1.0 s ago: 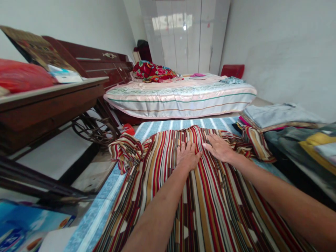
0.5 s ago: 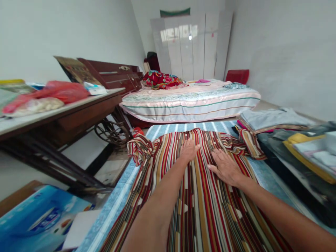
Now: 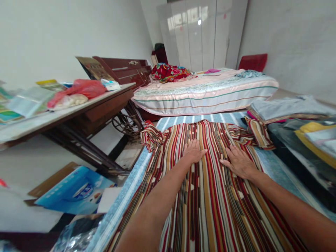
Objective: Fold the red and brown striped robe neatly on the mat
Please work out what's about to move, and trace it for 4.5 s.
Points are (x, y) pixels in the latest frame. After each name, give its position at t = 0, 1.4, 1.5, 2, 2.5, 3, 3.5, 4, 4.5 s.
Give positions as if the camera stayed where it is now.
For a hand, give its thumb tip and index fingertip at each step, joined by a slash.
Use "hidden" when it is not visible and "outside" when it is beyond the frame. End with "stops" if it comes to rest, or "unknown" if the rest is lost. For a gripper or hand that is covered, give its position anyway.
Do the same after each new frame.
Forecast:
red and brown striped robe: (200, 178) (202, 209) (203, 210) (196, 207) (192, 208) (195, 208) (196, 210) (201, 211) (207, 209)
left hand: (208, 150)/(199, 141) (227, 181)/(211, 164) (227, 182)/(211, 165) (234, 198)/(217, 175) (242, 212)/(221, 183) (251, 225)/(229, 190) (253, 228)/(229, 190) (253, 230)/(229, 193) outside/(225, 220)
right hand: (221, 162)/(227, 151) outside/(227, 236) outside/(227, 237) outside/(279, 229) outside/(302, 248) outside/(306, 251) outside outside outside

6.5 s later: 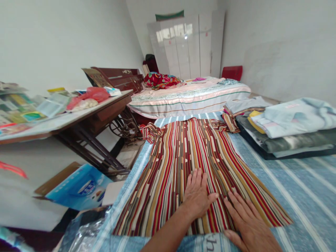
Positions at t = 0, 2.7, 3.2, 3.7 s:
red and brown striped robe: (192, 168) (187, 152) (187, 165) (186, 167)
left hand: (218, 196)/(206, 173) (192, 119)/(189, 118) (190, 122)/(189, 121) unknown

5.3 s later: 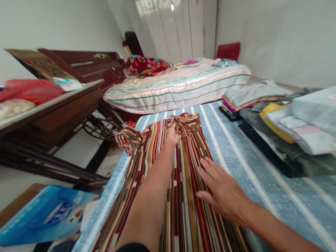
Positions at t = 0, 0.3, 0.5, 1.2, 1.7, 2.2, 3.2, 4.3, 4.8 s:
red and brown striped robe: (176, 181) (170, 169) (169, 162) (171, 155) (170, 154) (172, 154) (172, 151) (174, 150) (171, 158)
left hand: (177, 121)/(177, 123) (177, 125)/(175, 125) (173, 128)/(172, 127) (193, 115)/(191, 114) (187, 120)/(187, 119) (193, 120)/(194, 120) (195, 116)/(193, 114) unknown
right hand: (199, 194)/(198, 170) (189, 165)/(194, 149) (188, 165)/(193, 150) unknown

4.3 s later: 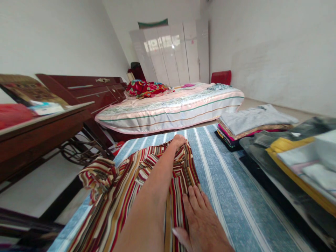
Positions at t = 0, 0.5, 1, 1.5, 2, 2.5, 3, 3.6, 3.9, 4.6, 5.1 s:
red and brown striped robe: (158, 200) (158, 201) (158, 203) (157, 210) (160, 207) (158, 210) (157, 210) (157, 210) (152, 213) (149, 220) (150, 237)

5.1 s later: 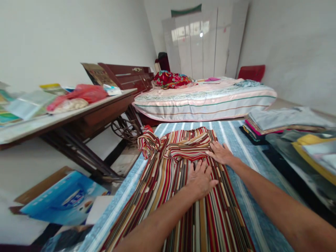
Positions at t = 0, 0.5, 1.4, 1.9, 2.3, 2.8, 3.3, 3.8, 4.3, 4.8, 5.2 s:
red and brown striped robe: (183, 183) (183, 196) (182, 221) (179, 232) (177, 230) (178, 232) (178, 235) (175, 226) (180, 192) (183, 182) (183, 180)
left hand: (219, 181)/(211, 168) (231, 203)/(217, 179) outside/(234, 244) outside outside outside outside outside (176, 165)/(168, 162) (170, 155)/(172, 152) (154, 160)/(156, 158)
right hand: (206, 151)/(210, 144) (207, 161)/(211, 151) (214, 200)/(218, 179) outside/(224, 241) outside outside outside outside (200, 161)/(199, 156) (196, 159)/(193, 158) (196, 161)/(192, 160)

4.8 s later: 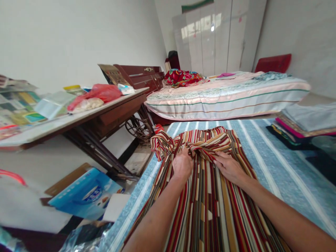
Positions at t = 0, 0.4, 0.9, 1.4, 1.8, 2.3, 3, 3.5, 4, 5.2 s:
left hand: (186, 156)/(188, 153) (169, 161)/(171, 159) (176, 171)/(171, 167) (170, 175)/(167, 178) (176, 159)/(174, 163) (169, 157)/(172, 158) (167, 159)/(167, 157) (167, 160)/(165, 159) (166, 157)/(165, 153) (164, 166)/(164, 162)
right hand: (216, 162)/(211, 160) (216, 164)/(211, 162) (217, 164)/(212, 163) (218, 163)/(213, 164) (218, 163)/(213, 164) (218, 163)/(213, 164) (218, 163)/(213, 164) (218, 162)/(212, 163) (212, 168)/(206, 161) (208, 172)/(209, 175)

